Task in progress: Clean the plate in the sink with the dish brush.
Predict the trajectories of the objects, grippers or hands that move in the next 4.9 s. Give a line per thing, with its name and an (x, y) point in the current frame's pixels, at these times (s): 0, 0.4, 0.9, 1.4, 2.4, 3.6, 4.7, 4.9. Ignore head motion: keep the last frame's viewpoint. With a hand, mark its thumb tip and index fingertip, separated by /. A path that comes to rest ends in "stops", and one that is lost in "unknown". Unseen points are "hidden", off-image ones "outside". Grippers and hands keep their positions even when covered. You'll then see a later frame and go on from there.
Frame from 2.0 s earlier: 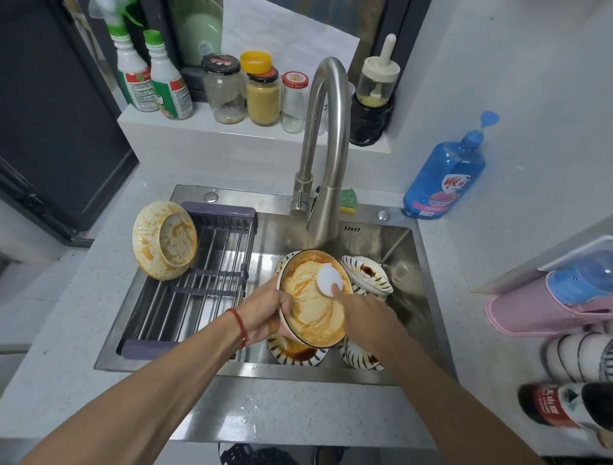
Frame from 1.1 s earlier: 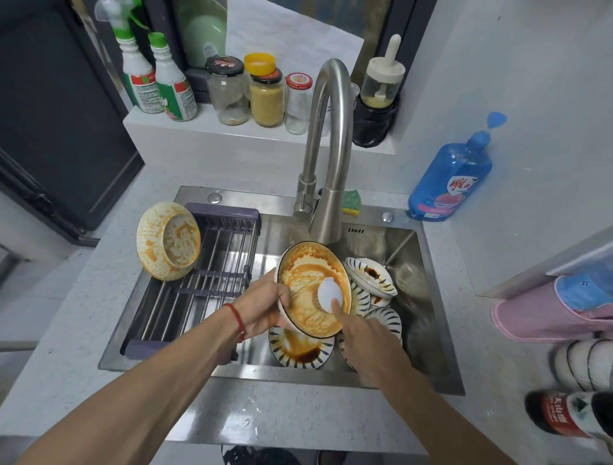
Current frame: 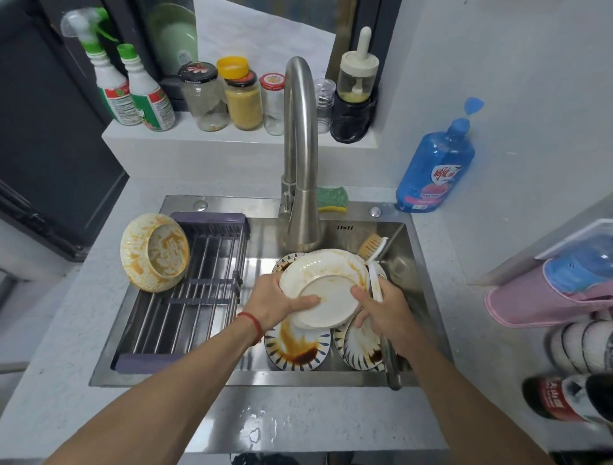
white dish brush: (374, 268) (323, 273) (334, 274) (336, 276) (325, 284) (297, 300) (296, 294) (310, 285)
white dark-rimmed plate smeared with orange sauce: (325, 288) (302, 287) (299, 294) (290, 290) (271, 285) (262, 278) (284, 292) (286, 290)
left hand: (319, 303)/(305, 285) (310, 289)/(299, 276) (302, 299)/(295, 283) (292, 300)/(286, 278) (267, 283)/(257, 270) (274, 284)/(271, 279) (285, 306)/(275, 273) (286, 303)/(276, 270)
right hand: (353, 287)/(355, 284) (342, 299)/(334, 262) (340, 293)/(335, 268) (345, 292)/(336, 275) (336, 301)/(328, 281) (316, 334)/(309, 291) (320, 328)/(309, 284) (323, 323)/(322, 276)

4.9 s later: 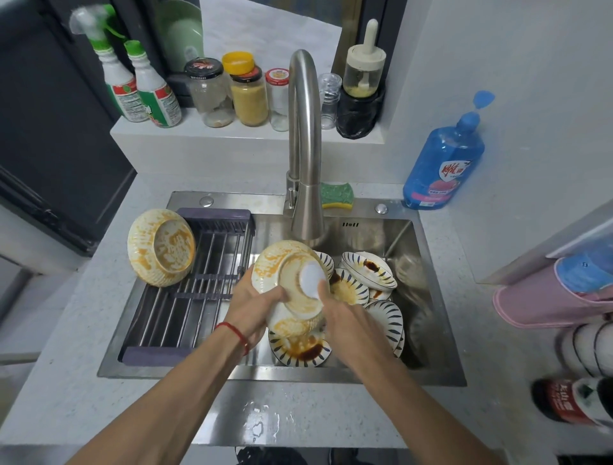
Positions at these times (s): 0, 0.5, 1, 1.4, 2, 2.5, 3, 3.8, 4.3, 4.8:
white dish brush: (313, 282) (315, 293) (294, 274) (306, 295) (301, 266) (367, 299) (324, 267) (327, 270) (317, 275) (270, 264)
white dark-rimmed plate smeared with orange sauce: (289, 287) (282, 286) (282, 286) (275, 276) (287, 286) (320, 288) (305, 288) (288, 292) (267, 277) (258, 287)
left hand: (290, 299)/(280, 266) (282, 296)/(270, 265) (279, 294)/(273, 265) (278, 286)/(269, 255) (290, 293)/(286, 262) (323, 289)/(315, 259) (315, 295)/(314, 272) (281, 307)/(290, 286) (256, 297)/(265, 272) (263, 291)/(269, 274)
right hand: (327, 319)/(325, 273) (328, 322)/(325, 281) (310, 307)/(304, 264) (327, 326)/(316, 283) (319, 292)/(311, 257) (350, 283)/(343, 299) (338, 289)/(335, 258) (334, 288)/(328, 263) (328, 289)/(320, 271) (294, 291)/(286, 252)

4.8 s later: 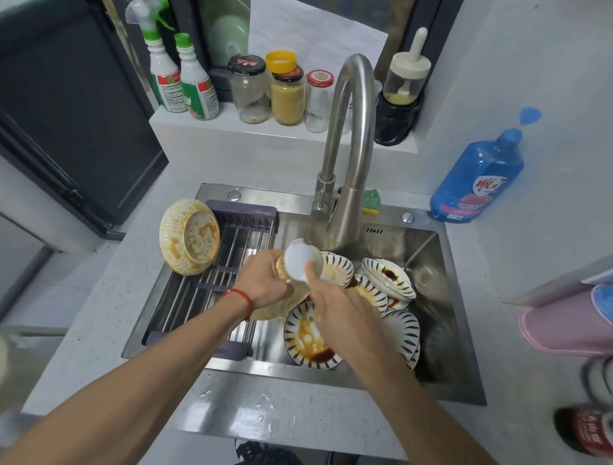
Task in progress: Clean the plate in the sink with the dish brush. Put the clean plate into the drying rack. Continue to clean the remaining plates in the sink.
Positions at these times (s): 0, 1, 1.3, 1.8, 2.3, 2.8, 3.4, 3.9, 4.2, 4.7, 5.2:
white dish brush: (302, 264) (303, 264) (286, 265) (312, 295) (332, 309) (352, 311) (391, 302) (391, 302) (357, 302) (306, 275) (310, 272)
white dark-rimmed plate smeared with orange sauce: (284, 285) (250, 270) (223, 251) (209, 237) (202, 236) stops
white plate with black striped rim: (334, 270) (334, 270) (334, 270) (334, 270) (334, 270) (334, 270) (324, 275) (314, 276) (317, 289) (326, 289) (338, 280)
left hand: (290, 290)/(298, 273) (232, 290)/(243, 262) (214, 267)/(213, 240) (218, 229)/(201, 215) (200, 231)/(180, 221) (244, 258)/(245, 240) (309, 297)/(304, 294) (292, 287)/(293, 275) (300, 294)/(295, 283) (302, 323)/(314, 293) (319, 305)/(325, 287)
right hand: (323, 293)/(318, 253) (308, 282)/(302, 265) (298, 280)/(288, 261) (320, 310)/(313, 290) (340, 329)/(333, 309) (357, 329)/(351, 315) (398, 320)/(392, 307) (395, 323)/(389, 309) (364, 325)/(362, 301) (329, 312)/(319, 269) (331, 308)/(316, 265)

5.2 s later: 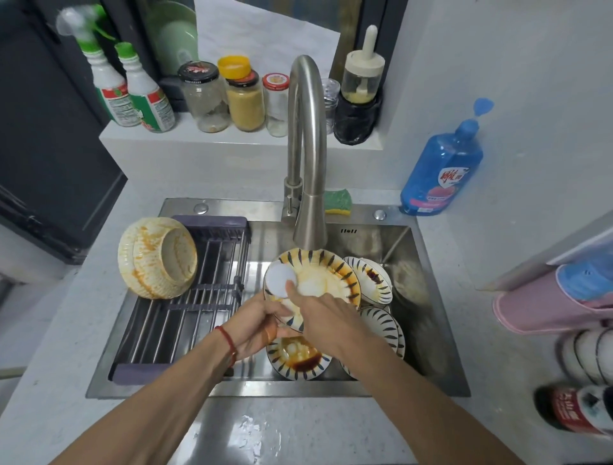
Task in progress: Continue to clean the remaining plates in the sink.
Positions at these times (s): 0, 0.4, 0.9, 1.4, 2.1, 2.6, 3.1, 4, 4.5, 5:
white dish brush: (283, 282) (321, 311) (316, 278) (317, 296) (317, 316) (329, 273) (309, 316) (324, 297) (319, 318) (321, 286)
white plate with black striped rim: (313, 287) (303, 292) (307, 300) (306, 295) (301, 293) (313, 301) (316, 293) (306, 292) (305, 291) (317, 313)
left hand: (294, 315)/(301, 295) (277, 318)/(285, 283) (286, 328)/(298, 294) (280, 324)/(291, 282) (281, 321)/(290, 280) (289, 326)/(306, 283) (294, 309)/(308, 295) (283, 320)/(294, 267) (280, 316)/(291, 266) (295, 334)/(311, 284)
right hand: (308, 318)/(288, 275) (350, 333)/(327, 306) (336, 313)/(324, 273) (340, 331)/(323, 286) (339, 348)/(325, 306) (355, 309)/(335, 266) (342, 344)/(311, 305) (342, 335)/(326, 288) (343, 350)/(326, 304) (349, 317)/(327, 277)

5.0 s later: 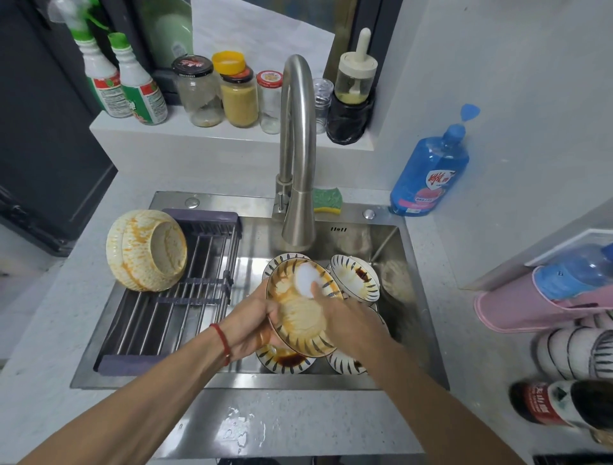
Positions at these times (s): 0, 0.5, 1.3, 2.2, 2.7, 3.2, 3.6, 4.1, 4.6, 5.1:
white dish brush: (308, 282) (307, 280) (329, 300) (344, 274) (373, 286) (323, 276) (332, 278) (331, 283) (338, 285) (323, 282)
white plate with black striped rim: (304, 308) (312, 311) (298, 294) (298, 299) (325, 295) (300, 291) (297, 296) (290, 299) (284, 302) (276, 297)
left hand: (281, 327)/(299, 279) (291, 332)/(310, 291) (273, 315)/(285, 268) (264, 305)/(287, 302) (325, 311)/(316, 289) (307, 294)/(299, 287) (299, 304)/(293, 289) (297, 310)/(288, 288) (286, 309)/(273, 285) (274, 293)/(260, 278)
right hand: (335, 312)/(315, 273) (331, 308)/(311, 272) (353, 322)/(329, 294) (321, 320)/(332, 294) (354, 297)/(357, 301) (338, 304)/(332, 266) (339, 298)/(332, 272) (347, 301)/(335, 280) (346, 299)/(336, 281) (342, 299)/(330, 277)

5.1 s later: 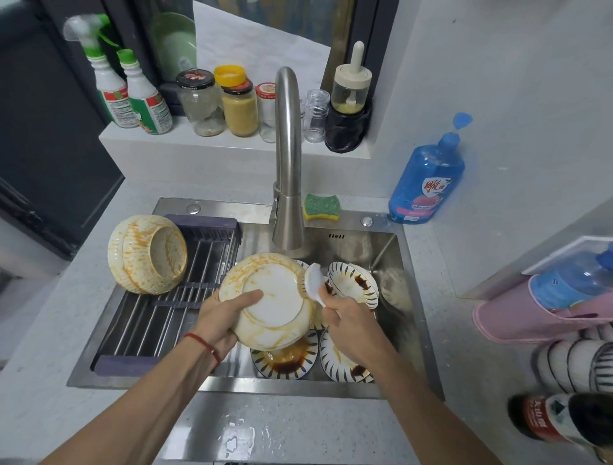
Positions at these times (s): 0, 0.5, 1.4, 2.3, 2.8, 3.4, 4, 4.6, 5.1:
white dish brush: (315, 287) (301, 290) (293, 297) (298, 286) (307, 286) (311, 277) (314, 302) (321, 297) (312, 300)
white plate with black striped rim: (268, 301) (251, 284) (257, 289) (278, 292) (280, 296) (283, 294) (283, 294) (287, 294) (290, 297)
left hand: (265, 297)/(253, 282) (253, 281)/(244, 280) (268, 286)/(263, 286) (285, 306)/(274, 274) (285, 309)/(276, 275) (288, 307)/(278, 274) (288, 306)/(281, 273) (292, 307)/(288, 273) (291, 310)/(292, 275)
right hand: (333, 304)/(322, 283) (315, 309)/(308, 284) (308, 332)/(305, 288) (311, 318)/(309, 277) (318, 321)/(316, 279) (324, 311)/(322, 271) (329, 332)/(325, 289) (330, 328)/(330, 285) (326, 330)/(322, 290)

